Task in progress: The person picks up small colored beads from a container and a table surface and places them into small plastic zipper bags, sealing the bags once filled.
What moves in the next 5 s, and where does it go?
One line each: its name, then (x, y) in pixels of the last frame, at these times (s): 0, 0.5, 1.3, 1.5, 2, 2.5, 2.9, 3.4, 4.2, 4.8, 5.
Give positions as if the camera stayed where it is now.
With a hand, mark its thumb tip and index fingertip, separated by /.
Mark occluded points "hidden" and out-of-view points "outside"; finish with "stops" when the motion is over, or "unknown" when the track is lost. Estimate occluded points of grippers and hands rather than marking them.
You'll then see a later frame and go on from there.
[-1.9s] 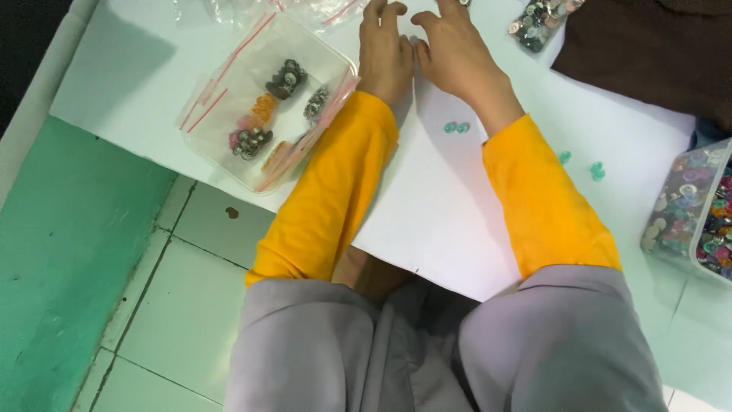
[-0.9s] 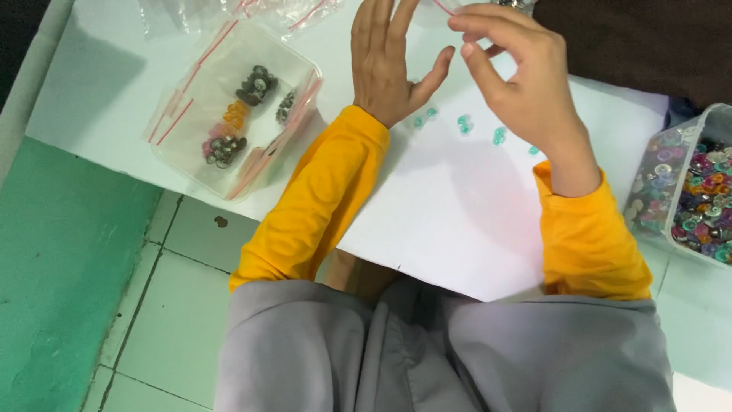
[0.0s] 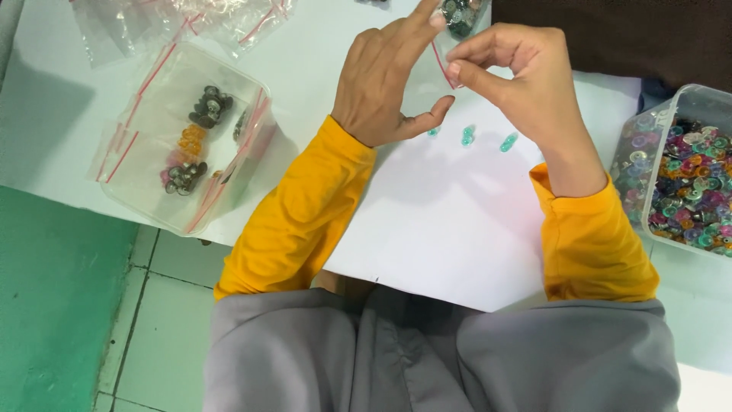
small clear zipper bag with red seal: (441, 62) (438, 70) (351, 51) (366, 57) (424, 117) (416, 96) (370, 48) (412, 85) (426, 97) (411, 76) (416, 75)
teal bead cluster: hidden hidden hidden (398, 112) (451, 84) (405, 128) (384, 82) (408, 121) (414, 130) hidden hidden
teal bead cluster: (433, 132) (433, 132) (433, 132) (433, 132) (433, 132) (433, 132) (430, 120) (465, 87) (503, 30) hidden hidden
left hand: (452, 89)/(439, 24) (462, 85)/(438, 18) outside (340, 10)/(392, 4) (421, 97)/(462, 93) (407, 63)/(460, 63) (341, 7)/outside (402, 46)/(456, 47) (422, 70)/(472, 67) (395, 28)/(447, 35) (402, 28)/(447, 35)
right hand: (446, 66)/(447, 63) (452, 56)/(471, 73) (415, 125)/(384, 126) (407, 111)/(396, 110) (455, 86)/(446, 75) (455, 67)/(457, 55) (434, 124)/(425, 122) (486, 71)/(486, 64) (492, 40)/(502, 30) (482, 127)/(481, 99) (472, 143)/(462, 139)

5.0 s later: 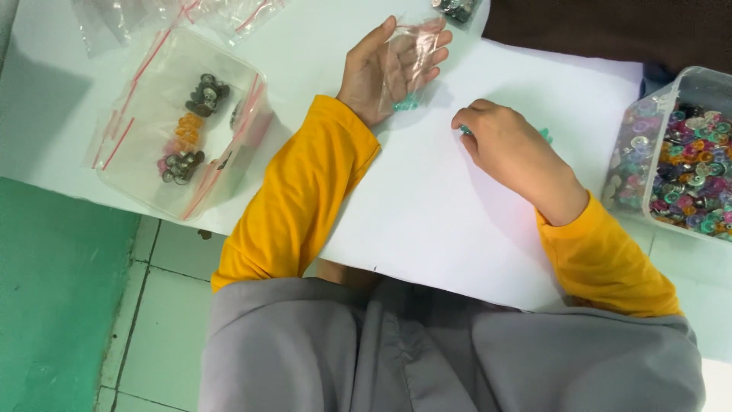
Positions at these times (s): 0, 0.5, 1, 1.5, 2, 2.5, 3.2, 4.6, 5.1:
small clear zipper bag with red seal: (409, 65) (475, 116) (459, 80) (465, 88) (474, 108) (467, 72) (474, 106) (501, 56) (506, 60)
teal bead cluster: (464, 129) (536, 89) hidden hidden hidden hidden hidden hidden hidden
teal bead cluster: (506, 129) (506, 129) (506, 129) (530, 89) hidden hidden hidden hidden hidden
left hand: (394, 17)/(441, 24) (479, 91)/(518, 113) (457, 31)/(504, 51) (466, 50)/(506, 64) (478, 80)/(517, 84) (464, 27)/(501, 31) (486, 76)/(514, 89) (489, 82)/(489, 61) (488, 99)/(500, 76)
right hand: (467, 134)/(457, 131) (518, 94)/(510, 88) (526, 108)/(526, 82) (524, 101)/(521, 83) (516, 89)/(527, 61) (527, 150)/(521, 128) (515, 78)/(504, 72) (488, 82)/(494, 67) (497, 90)/(508, 77)

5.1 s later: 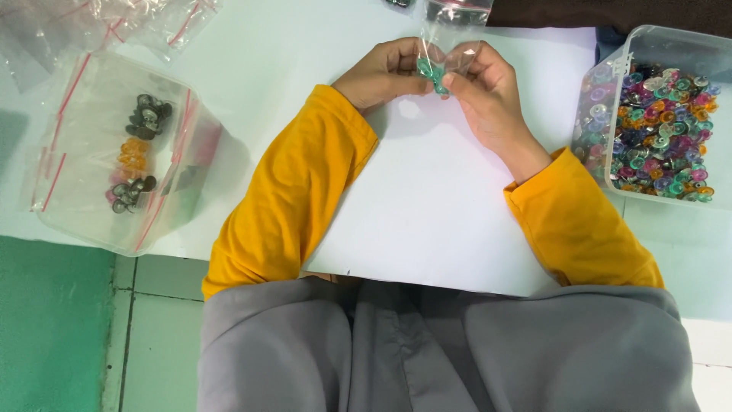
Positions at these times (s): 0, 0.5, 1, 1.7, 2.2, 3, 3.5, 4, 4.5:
small clear zipper bag with red seal: (447, 46) (448, 56) (446, 69) (456, 64) (455, 57) (450, 55) (456, 56) (455, 57) (460, 75)
left hand: (434, 88)/(444, 62) (430, 101)/(437, 80) (431, 103)/(437, 81) (435, 101)/(446, 69) (433, 99)/(446, 66) (430, 92)/(430, 73) (432, 81)/(434, 75) (436, 77)/(432, 83) (439, 81)/(435, 69)
right hand: (443, 78)/(452, 63) (447, 89)/(447, 76) (449, 95)/(451, 81) (449, 90)/(458, 71) (444, 93)/(449, 70) (459, 82)/(452, 77) (455, 87)/(453, 80) (447, 85)/(449, 78) (444, 88)/(448, 83)

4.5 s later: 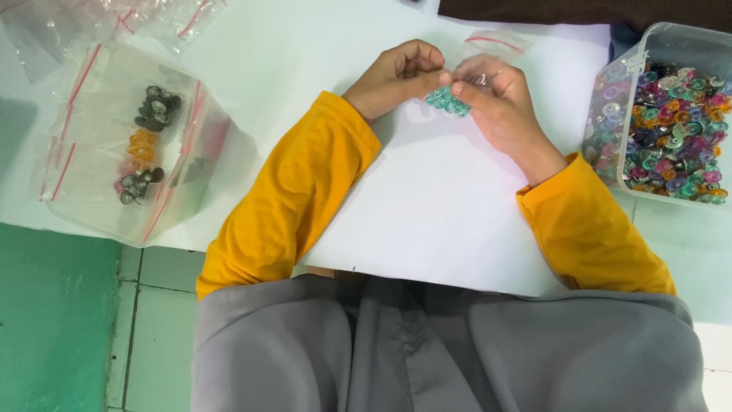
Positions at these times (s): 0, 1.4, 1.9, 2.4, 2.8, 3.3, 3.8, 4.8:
small clear zipper bag with red seal: (469, 73) (469, 58) (464, 59) (462, 59) (461, 63) (452, 85) (432, 102) (437, 111)
left hand: (447, 79)/(443, 67) (440, 83)/(437, 78) (448, 93)/(441, 84) (445, 86)/(435, 86) (448, 85)/(438, 84) (440, 103)/(437, 96) (433, 86)/(427, 77) (432, 75)/(421, 83)
right hand: (452, 86)/(457, 82) (467, 78)/(475, 50) (458, 83)/(476, 49) (458, 84)/(475, 51) (454, 87)/(468, 56) (459, 87)/(464, 66) (462, 73)/(461, 85) (455, 80)/(463, 89)

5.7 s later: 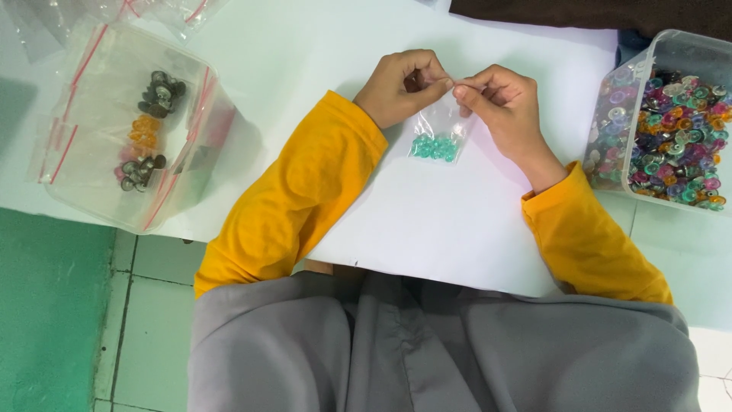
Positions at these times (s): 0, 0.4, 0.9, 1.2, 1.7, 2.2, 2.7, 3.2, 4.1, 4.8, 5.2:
small clear zipper bag with red seal: (441, 121) (442, 117) (442, 125) (440, 124) (445, 119) (437, 131) (332, 116) (94, 70) (173, 81) (168, 87) (168, 87)
left hand: (450, 84)/(434, 92) (452, 81)/(434, 87) (452, 90)/(440, 92) (452, 84)/(439, 90) (451, 86)/(428, 91) (430, 98)/(411, 109) (306, 163)/(282, 155) (34, 138)/(16, 134) (119, 110)/(126, 94) (250, 152)/(251, 143) (350, 127)/(353, 116)
right hand: (456, 91)/(460, 92) (465, 85)/(466, 91) (459, 87)/(464, 92) (459, 87)/(462, 90) (462, 86)/(465, 85) (450, 103)/(449, 97) (326, 108)/(326, 102) (31, 52)/(16, 63) (125, 61)/(109, 71) (255, 141)/(242, 129) (373, 150)/(366, 123)

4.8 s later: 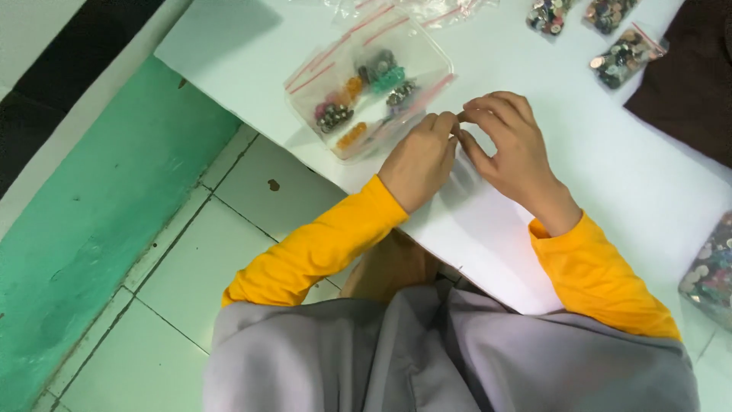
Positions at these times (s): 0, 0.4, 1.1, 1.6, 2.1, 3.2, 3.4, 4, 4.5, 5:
small purple bead: hidden hidden hidden hidden hidden hidden hidden hidden outside (621, 171)
small purple bead: hidden hidden hidden hidden hidden hidden hidden outside outside (663, 196)
left hand: (449, 137)/(455, 130) (511, 155)/(517, 147) outside (722, 298)/outside outside (731, 273)/outside outside outside outside (612, 175)/(630, 172)
right hand: (464, 130)/(461, 117) (535, 181)/(537, 157) outside outside outside outside outside outside outside (662, 201)/(664, 192)

